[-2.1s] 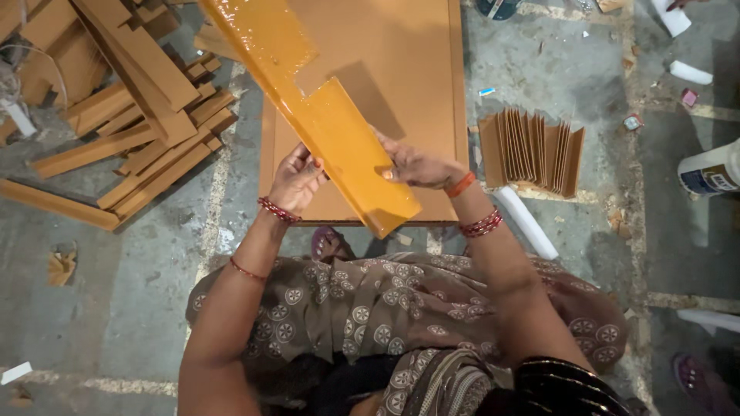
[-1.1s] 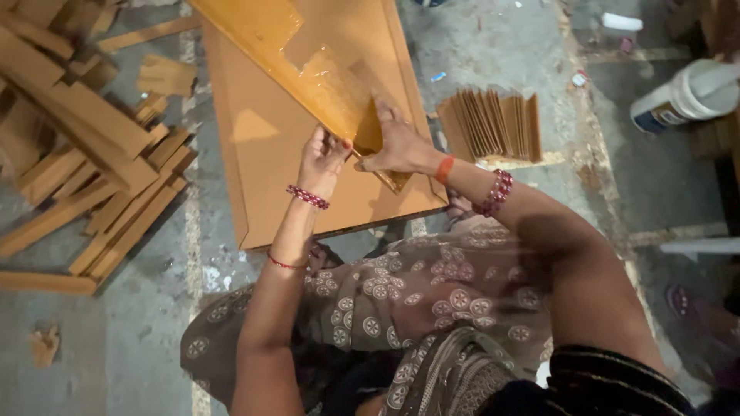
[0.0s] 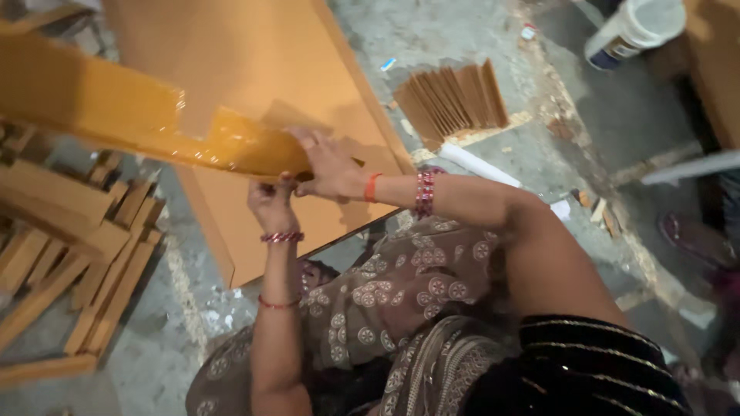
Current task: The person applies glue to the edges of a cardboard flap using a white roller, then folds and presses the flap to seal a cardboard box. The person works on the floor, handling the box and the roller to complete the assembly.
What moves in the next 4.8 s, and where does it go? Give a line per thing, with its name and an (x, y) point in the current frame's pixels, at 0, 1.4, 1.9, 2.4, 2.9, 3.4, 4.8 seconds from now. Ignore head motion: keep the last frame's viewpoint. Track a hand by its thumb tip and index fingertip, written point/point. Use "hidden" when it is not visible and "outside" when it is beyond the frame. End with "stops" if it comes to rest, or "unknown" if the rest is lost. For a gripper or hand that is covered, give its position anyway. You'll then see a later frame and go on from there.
long notched glossy cardboard strip: (185, 136) (160, 114) (201, 120) (196, 140) (167, 145) (153, 158) (189, 155)
left hand: (284, 171)/(276, 169) (297, 166)/(286, 164) (250, 167)/(241, 151) (248, 167)/(230, 164) (272, 180)/(261, 169) (259, 185)/(254, 178) (226, 188)/(215, 168)
right hand: (295, 194)/(289, 128) (300, 188)/(298, 132) (312, 188)/(310, 133) (316, 200)/(280, 122) (292, 189)/(265, 107) (276, 188)/(258, 111) (317, 199)/(282, 123)

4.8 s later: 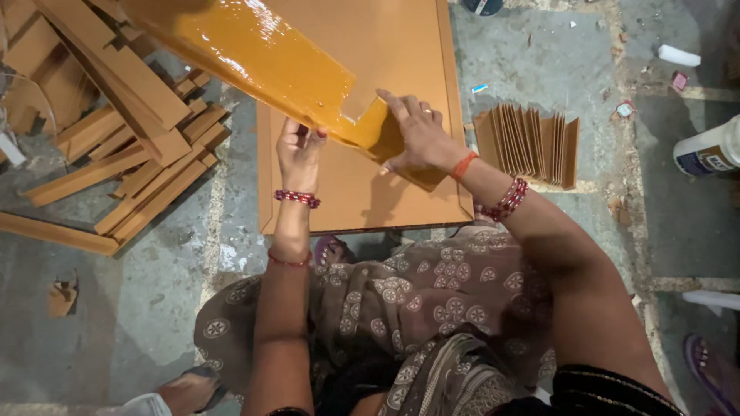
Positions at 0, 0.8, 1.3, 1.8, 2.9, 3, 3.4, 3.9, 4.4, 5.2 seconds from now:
long notched glossy cardboard strip: (301, 90) (324, 93) (312, 93) (328, 89) (335, 105) (333, 105) (333, 105) (348, 110) (339, 110) (354, 109)
left hand: (323, 131)/(317, 111) (361, 146)/(354, 127) (358, 140)/(344, 128) (364, 140)/(356, 127) (347, 138)/(335, 124) (345, 136)/(332, 124) (340, 127)/(332, 118) (330, 136)/(318, 107) (332, 133)/(319, 117) (338, 124)/(332, 115)
right hand: (390, 174)/(387, 94) (359, 157)/(379, 74) (356, 150)/(374, 90) (359, 144)/(374, 94) (352, 152)/(371, 75) (352, 146)/(368, 80) (350, 141)/(363, 98) (366, 155)/(370, 71) (344, 143)/(364, 81) (375, 157)/(375, 72)

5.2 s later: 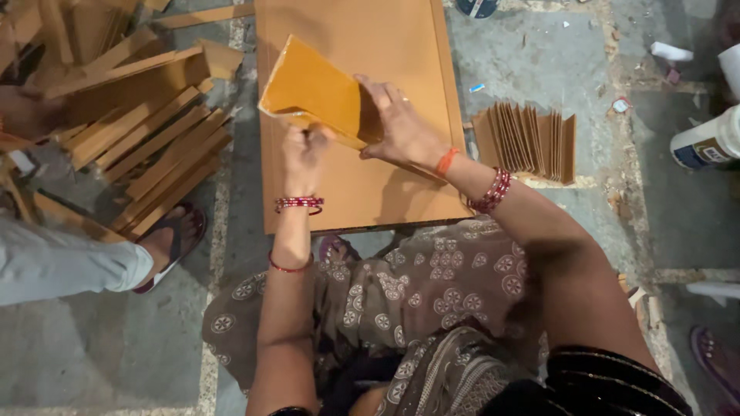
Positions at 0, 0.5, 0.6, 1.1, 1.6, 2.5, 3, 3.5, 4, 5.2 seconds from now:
long notched glossy cardboard strip: (342, 111) (338, 108) (337, 114) (338, 113) (337, 120) (325, 116) (291, 82) (300, 67) (274, 60) (278, 93)
left hand: (327, 126)/(322, 117) (359, 148)/(355, 140) (356, 144)/(349, 135) (351, 141)/(342, 134) (354, 148)/(346, 138) (361, 152)/(356, 142) (372, 147)/(363, 137) (362, 138)/(357, 134) (346, 132)/(337, 117) (269, 114)/(269, 114)
right hand: (364, 158)/(361, 74) (371, 163)/(370, 82) (365, 160)/(367, 91) (365, 155)/(360, 80) (389, 174)/(394, 109) (398, 180)/(407, 102) (377, 166)/(395, 100) (383, 163)/(397, 91) (378, 175)/(397, 93) (402, 168)/(397, 109)

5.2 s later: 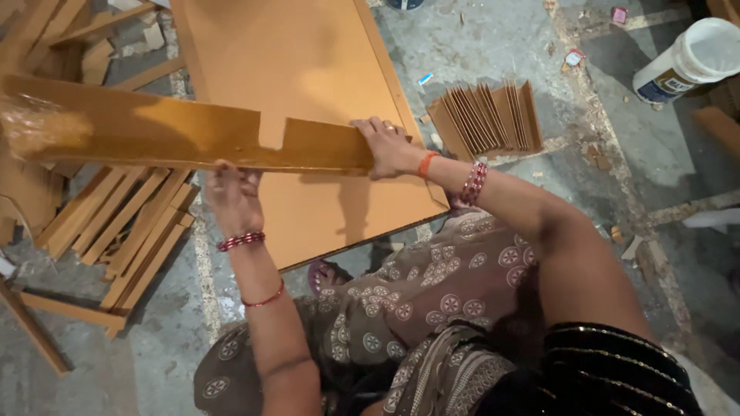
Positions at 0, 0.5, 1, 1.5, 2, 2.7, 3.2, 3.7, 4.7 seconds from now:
long notched glossy cardboard strip: (231, 139) (268, 144) (290, 132) (299, 149) (297, 139) (310, 152) (302, 146) (304, 159) (262, 138)
left hand: (226, 161)/(226, 160) (260, 162)/(259, 159) (271, 165)/(262, 153) (251, 162)/(244, 162) (318, 165)/(320, 163) (325, 166)/(322, 162) (313, 164)/(307, 163) (346, 174)/(339, 172) (294, 165)/(297, 153)
right hand: (372, 179)/(353, 124) (361, 153)/(348, 90) (328, 174)/(309, 95) (310, 177)/(312, 131) (328, 177)/(301, 100) (325, 172)/(327, 137) (362, 176)/(334, 101) (352, 182)/(349, 131) (376, 182)/(359, 109)

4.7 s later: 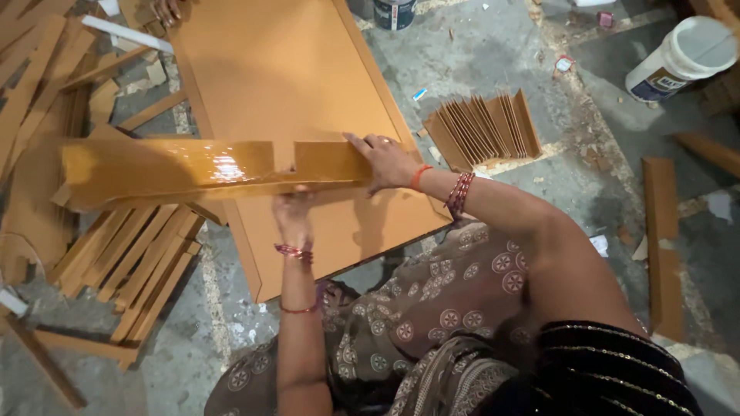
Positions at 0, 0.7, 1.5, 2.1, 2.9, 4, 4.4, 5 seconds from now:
long notched glossy cardboard strip: (254, 166) (224, 160) (180, 177) (196, 165) (283, 167) (297, 165) (305, 159) (309, 165)
left hand: (287, 190)/(289, 178) (313, 180)/(307, 178) (320, 182)/(316, 180) (330, 184)/(329, 187) (247, 184)/(246, 190) (260, 183)/(258, 182) (261, 185)/(260, 176) (279, 181)/(274, 186)
right hand: (369, 200)/(347, 131) (337, 201)/(332, 155) (348, 195)/(342, 145) (357, 198)/(343, 147) (364, 167)/(348, 110) (312, 193)/(307, 138) (326, 190)/(312, 112) (311, 196)/(313, 144)

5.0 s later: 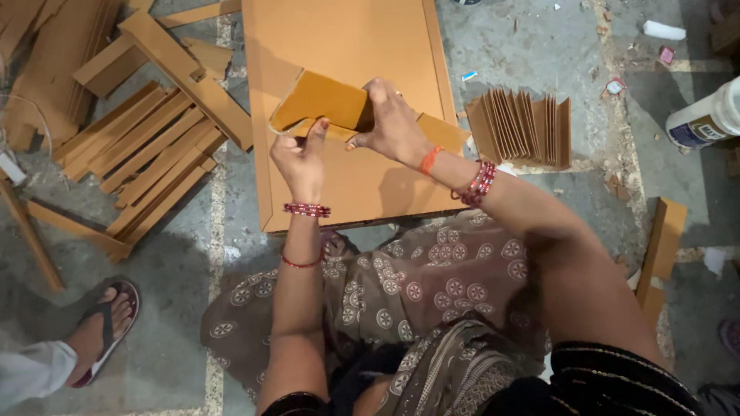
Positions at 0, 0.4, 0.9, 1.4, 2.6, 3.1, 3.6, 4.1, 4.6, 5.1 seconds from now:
long notched glossy cardboard strip: (356, 113) (343, 106) (345, 114) (344, 130) (336, 137) (291, 125) (307, 169) (335, 196) (340, 215) (344, 206)
left hand: (323, 121)/(315, 124) (360, 135)/(353, 132) (382, 152)/(371, 149) (369, 153)/(359, 151) (366, 153)/(364, 150) (305, 137)/(304, 138) (310, 157)/(311, 164) (339, 186)/(342, 189) (345, 201)/(351, 208) (350, 195)/(353, 209)
right hand: (349, 146)/(366, 92) (351, 142)/(342, 66) (375, 148)/(367, 84) (359, 153)/(355, 109) (380, 165)/(383, 118) (415, 124)/(435, 63) (447, 171)/(448, 148) (454, 189)/(450, 180) (447, 204)/(449, 205) (442, 205)/(450, 192)

